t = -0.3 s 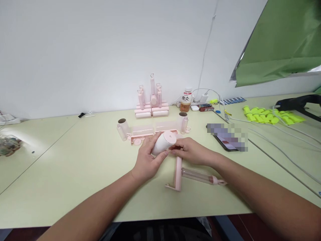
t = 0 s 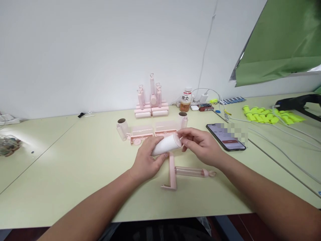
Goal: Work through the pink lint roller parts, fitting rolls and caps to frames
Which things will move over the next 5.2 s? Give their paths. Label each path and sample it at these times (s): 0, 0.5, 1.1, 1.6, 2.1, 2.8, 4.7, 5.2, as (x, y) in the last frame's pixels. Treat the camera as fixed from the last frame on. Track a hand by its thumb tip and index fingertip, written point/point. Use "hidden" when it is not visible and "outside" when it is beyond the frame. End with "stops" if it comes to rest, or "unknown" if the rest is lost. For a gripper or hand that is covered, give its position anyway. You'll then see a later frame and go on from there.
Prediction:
white lint roll: (166, 145) (170, 148) (160, 137) (153, 134) (153, 136) (198, 129) (190, 131) (190, 131)
pink roller frame: (173, 172) (173, 172) (173, 172) (173, 172) (173, 172) (173, 176) (166, 164) (166, 165)
pink heart-loop handle cap: (209, 173) (209, 173) (209, 173) (209, 173) (209, 173) (209, 173) (222, 186) (222, 186)
round pink end cap: (178, 140) (181, 148) (176, 171) (184, 158) (180, 162) stops
round pink end cap: hidden hidden (163, 156) (175, 148) (188, 157) (191, 160) hidden (179, 152)
left hand: (167, 153)/(166, 138) (163, 154)/(169, 143) (159, 137)/(163, 139) (156, 137)/(154, 135) (158, 138)/(154, 135) (180, 169)/(176, 157) (171, 168)/(163, 165) (172, 168)/(163, 165)
right hand: (181, 142)/(174, 137) (183, 152)/(174, 145) (168, 160)/(164, 161) (171, 150)/(176, 154) (183, 152)/(181, 155) (193, 132)/(195, 127) unknown

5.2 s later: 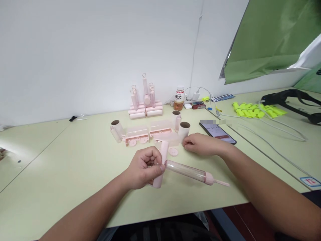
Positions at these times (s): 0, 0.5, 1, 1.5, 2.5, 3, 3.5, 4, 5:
pink roller frame: (161, 164) (160, 164) (161, 154) (163, 167) (146, 150) (162, 142) (172, 157) stops
clear pink roller handle: (186, 171) (185, 171) (180, 161) (179, 165) (173, 176) (170, 180) (167, 198) (167, 197) (163, 199)
left hand: (167, 167)/(158, 165) (165, 168)/(156, 166) (164, 166)/(160, 166) (169, 166)/(167, 169) (151, 144)/(151, 143) (157, 145)/(156, 147) (165, 156)/(163, 156) (159, 156)/(159, 157) (162, 155)/(160, 159)
right hand: (187, 148)/(192, 151) (185, 152)/(188, 155) (178, 162)/(172, 162) (183, 177)/(177, 172) unknown

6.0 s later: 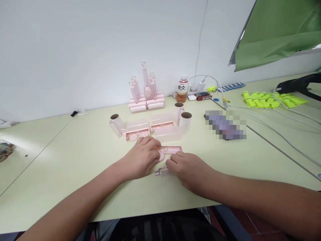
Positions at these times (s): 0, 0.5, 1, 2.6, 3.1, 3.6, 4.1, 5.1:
clear pink roller handle: (164, 172) (167, 159) (169, 157) (169, 172) (192, 129) (187, 129) stops
pink heart-loop handle cap: hidden hidden hidden (184, 173) (197, 126) (193, 127) (193, 131) (193, 132)
left hand: (157, 158)/(155, 162) (153, 155)/(157, 157) (157, 152)/(161, 151) unknown
right hand: (182, 168)/(175, 172) (183, 159)/(177, 163) (183, 158)/(178, 160) (170, 154)/(175, 171) (187, 129)/(200, 135) (184, 133)/(191, 135) (193, 137)/(194, 138) (197, 114)/(196, 115)

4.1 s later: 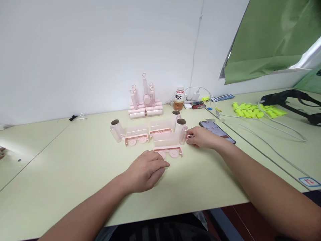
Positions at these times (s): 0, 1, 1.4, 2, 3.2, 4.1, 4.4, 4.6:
white lint roll: hidden hidden hidden (159, 124) (180, 128) (159, 146) (135, 152) (147, 157)
pink roller frame: (147, 99) hidden hidden (157, 115) (189, 123) (166, 141) (142, 156) (150, 170)
clear pink roller handle: (145, 85) (145, 87) (144, 87) (158, 91) (218, 119) (184, 135) (165, 172) (164, 195)
clear roller cover: hidden hidden hidden (158, 127) (134, 148) (132, 145) stops
left hand: (162, 169)/(170, 167) (143, 88)/(146, 75) (143, 77)/(143, 73) (125, 37)/(139, 69) (132, 154)/(136, 141) (151, 147)/(149, 133) (142, 147)/(149, 139) (155, 161)/(161, 150)
right hand: (189, 143)/(190, 143) (192, 122)/(192, 122) (195, 120)/(194, 121) (179, 132)/(178, 113) (193, 116)/(191, 123) (171, 137)/(161, 133) (161, 157)/(154, 146) (164, 155)/(159, 144)

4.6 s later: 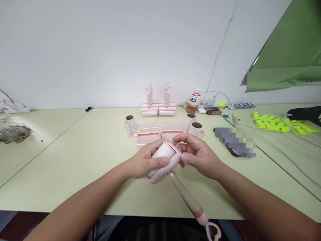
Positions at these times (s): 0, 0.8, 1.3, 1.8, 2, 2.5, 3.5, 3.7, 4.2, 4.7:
white lint roll: (161, 155) (172, 161) (157, 144) (154, 147) (160, 144) (161, 145) (146, 150) (137, 160) (141, 162) (141, 161)
pink roller frame: (167, 167) (178, 169) (173, 167) (189, 196) (188, 194) (192, 187) (184, 194) (181, 202) (182, 204) (183, 207)
clear pink roller handle: (185, 193) (186, 196) (186, 191) (213, 199) (213, 198) (213, 193) (211, 202) (206, 204) (207, 205) (206, 206)
round pink end cap: hidden hidden hidden hidden (174, 156) (178, 154) (174, 154) (164, 165) (160, 164) (162, 166)
round pink end cap: hidden hidden (158, 130) (145, 132) (147, 133) (147, 136) (124, 149) (118, 160) (122, 165) (122, 163)
left hand: (171, 160)/(176, 150) (182, 171)/(185, 160) (162, 142)/(159, 129) (152, 128)/(146, 133) (154, 130)/(150, 132) (157, 137)/(148, 133) (142, 148)/(128, 151) (135, 159)/(121, 164) (134, 166)/(131, 163) (131, 164)/(128, 160)
right hand: (181, 155)/(175, 144) (180, 170)/(184, 156) (183, 157)/(181, 154) (169, 165)/(161, 156) (169, 160)/(161, 157) (175, 156)/(165, 154) (172, 159)/(166, 155) (164, 170)/(159, 166) (164, 173)/(156, 159) (162, 175)/(156, 171)

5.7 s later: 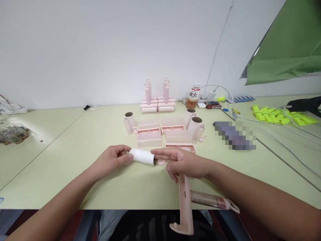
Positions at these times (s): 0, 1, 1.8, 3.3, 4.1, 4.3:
white lint roll: (142, 157) (127, 134) stops
pink roller frame: (185, 203) (188, 204) (190, 185) (155, 156) (98, 170) (133, 153)
clear pink roller handle: (208, 199) (213, 204) (216, 198) (169, 157) (172, 172) (154, 187)
left hand: (134, 155)/(133, 156) (125, 135)/(124, 131) (145, 152)/(147, 151) (163, 146)/(163, 150) (121, 154)/(119, 158) (137, 150)/(131, 155)
right hand: (168, 172)/(149, 153) (180, 176)/(159, 171) (183, 159)/(170, 149) (174, 159)/(172, 166) (181, 189)/(183, 180) (161, 198)/(166, 187)

